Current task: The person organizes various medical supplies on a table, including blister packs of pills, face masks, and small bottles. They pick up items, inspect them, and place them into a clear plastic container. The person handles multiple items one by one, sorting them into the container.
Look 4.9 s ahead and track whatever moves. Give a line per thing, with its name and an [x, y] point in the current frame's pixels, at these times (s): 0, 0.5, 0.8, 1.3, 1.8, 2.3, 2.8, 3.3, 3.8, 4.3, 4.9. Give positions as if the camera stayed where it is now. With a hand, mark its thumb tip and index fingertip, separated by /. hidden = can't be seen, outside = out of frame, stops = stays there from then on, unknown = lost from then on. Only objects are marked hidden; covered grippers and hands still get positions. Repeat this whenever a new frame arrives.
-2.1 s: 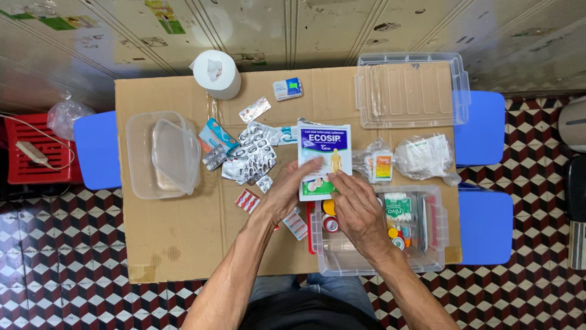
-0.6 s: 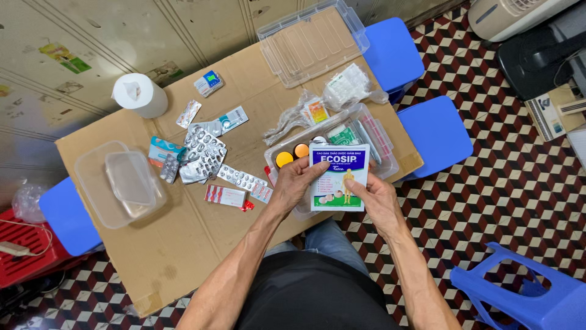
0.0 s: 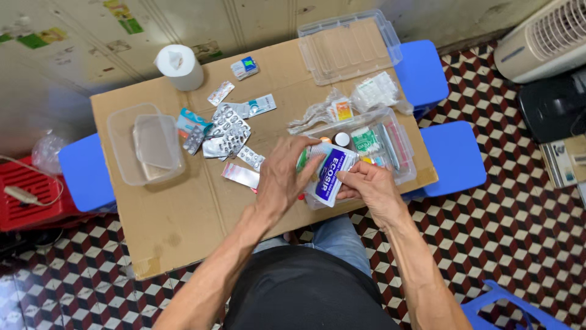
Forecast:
ECOSIP plaster packet: [325, 171] [274, 178] [253, 184] [213, 171] [175, 158] [187, 155] [189, 149] [179, 147] [161, 144] [192, 153] [204, 157]
left hand: [324, 166]/[318, 145] [270, 197]/[266, 180] [251, 203]/[247, 191] [214, 191]/[200, 171] [177, 178]/[160, 154] [173, 167]/[167, 160] [174, 170]/[175, 160] [180, 170]/[179, 160] [174, 165]/[162, 160] [150, 160]/[169, 151] [166, 180]/[178, 163]
right hand: [342, 174]/[338, 177] [284, 182]/[274, 188] [263, 189]/[260, 196] [220, 179]/[227, 186] [196, 166]/[205, 181] [194, 159]/[195, 170] [203, 161]/[206, 174] [184, 156]/[192, 148] [185, 154]/[185, 146] [223, 150]/[218, 131] [228, 139]/[224, 130]

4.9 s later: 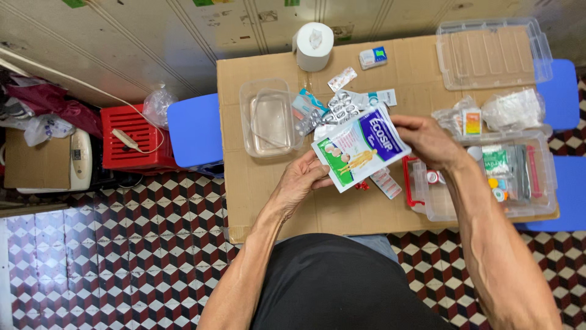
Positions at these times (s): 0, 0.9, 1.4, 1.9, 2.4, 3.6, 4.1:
ECOSIP plaster packet: [361, 148] [364, 152] [367, 158] [333, 164] [330, 163] [312, 147] [310, 149]
left hand: [326, 166]/[334, 149] [342, 183]/[349, 179] [340, 184]/[348, 176] [302, 157]/[316, 154] [296, 157]/[310, 154] [300, 127]/[323, 129] [294, 132]/[318, 135]
right hand: [387, 133]/[376, 122] [375, 121]/[366, 121] [380, 134]/[371, 132] [363, 148]/[362, 143] [378, 139]/[372, 138] [328, 177]/[320, 167] [327, 169]/[325, 165]

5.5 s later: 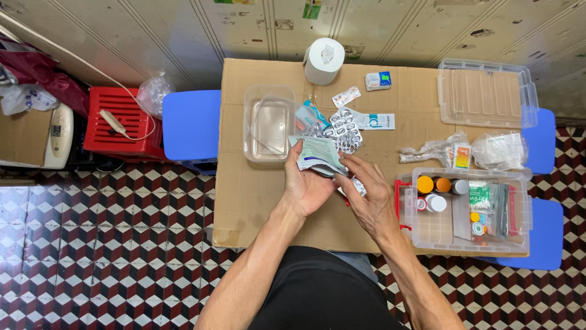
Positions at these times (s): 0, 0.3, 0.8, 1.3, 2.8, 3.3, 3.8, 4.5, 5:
ECOSIP plaster packet: [319, 154] [320, 154] [316, 152] [319, 146] [339, 154] [345, 135] [342, 138] stops
left hand: [299, 140]/[331, 139] [306, 141]/[336, 138] [306, 142]/[332, 140] [296, 144]/[328, 147] [313, 177]/[338, 163] [304, 168]/[310, 155] [313, 173]/[314, 160] [328, 181]/[324, 164] [330, 183]/[326, 166]
right hand: [340, 181]/[344, 161] [334, 182]/[336, 161] [328, 182]/[330, 163] [344, 167]/[342, 158] [395, 139]/[364, 140] [368, 137]/[361, 135] [365, 140]/[360, 137] stops

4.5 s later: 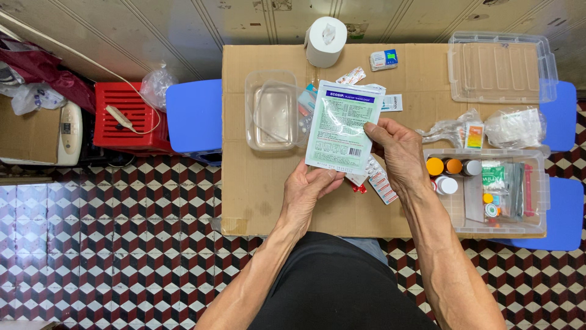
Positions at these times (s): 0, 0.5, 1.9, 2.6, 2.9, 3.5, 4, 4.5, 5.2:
ECOSIP plaster packet: [343, 127] [344, 129] [335, 133] [352, 129] [342, 136] [348, 164] [353, 177] [404, 202] [583, 201]
left hand: [333, 171]/[328, 154] [334, 172]/[330, 155] [344, 178]/[342, 167] [329, 167]/[313, 145] [322, 139]/[327, 130] [332, 144]/[336, 144] [355, 155]/[354, 154] [403, 167]/[403, 172] [496, 194]/[487, 187]
right hand: [369, 127]/[363, 127] [368, 129]/[362, 128] [360, 132]/[353, 131] [363, 143]/[364, 125] [336, 165]/[336, 143] [357, 148]/[352, 147] [371, 155]/[364, 157] [434, 175]/[419, 182] outside

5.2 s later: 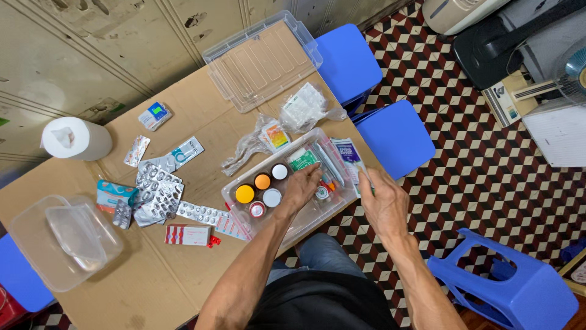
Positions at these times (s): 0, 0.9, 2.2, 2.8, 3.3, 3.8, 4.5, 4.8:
ECOSIP plaster packet: [349, 161] [332, 165] [329, 168] [304, 184] stops
teal face mask packet: [115, 196] [115, 196] [115, 196] [115, 196] [115, 196] [103, 215] [115, 207] [133, 222]
bunch of silver blister packs: [155, 209] [155, 209] [155, 209] [155, 209] [141, 230] [143, 244] [147, 237] [130, 247]
left hand: [319, 173]/[317, 165] [331, 189]/[327, 168] [310, 197]/[299, 184] [244, 237]/[248, 243] [158, 237]/[147, 216] [129, 241]/[113, 227] [121, 213]/[119, 204] [106, 228]/[126, 223]
right hand: [362, 176]/[361, 171] [342, 175]/[344, 176] [339, 184]/[341, 180] [266, 214]/[268, 196] [187, 269]/[186, 251] [168, 269]/[167, 253] [181, 275]/[185, 258] [163, 238]/[171, 229]

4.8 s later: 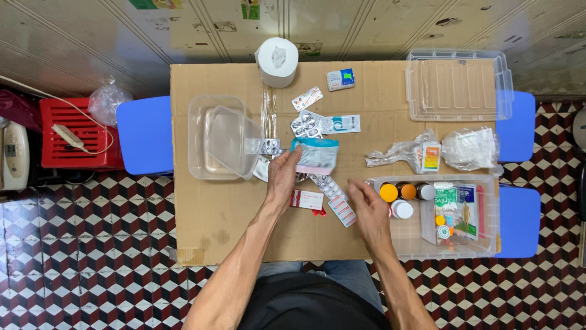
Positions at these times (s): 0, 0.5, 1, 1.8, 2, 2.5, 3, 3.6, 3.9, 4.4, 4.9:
teal face mask packet: [315, 156] [342, 181] [340, 181] [349, 191] [347, 190] [353, 185] [361, 172] [382, 167] [386, 162] [366, 184] [403, 199]
left hand: [299, 149]/[310, 153] [340, 189]/[339, 181] [309, 195]/[321, 186] [341, 189]/[354, 186] [340, 187]/[352, 184] [352, 199]/[344, 181] [341, 194]/[347, 184] [308, 186]/[318, 174] [337, 186]/[334, 169] [368, 194]/[369, 191] [391, 193]/[378, 178]
right hand: [350, 187]/[348, 181] [358, 190]/[352, 180] [368, 199]/[359, 188] [376, 216]/[366, 199] [367, 213]/[362, 196] [369, 202]/[372, 186] [389, 195]/[384, 178] [405, 176]/[401, 163] [413, 173]/[410, 151] [393, 208]/[393, 179] [427, 217]/[416, 198]

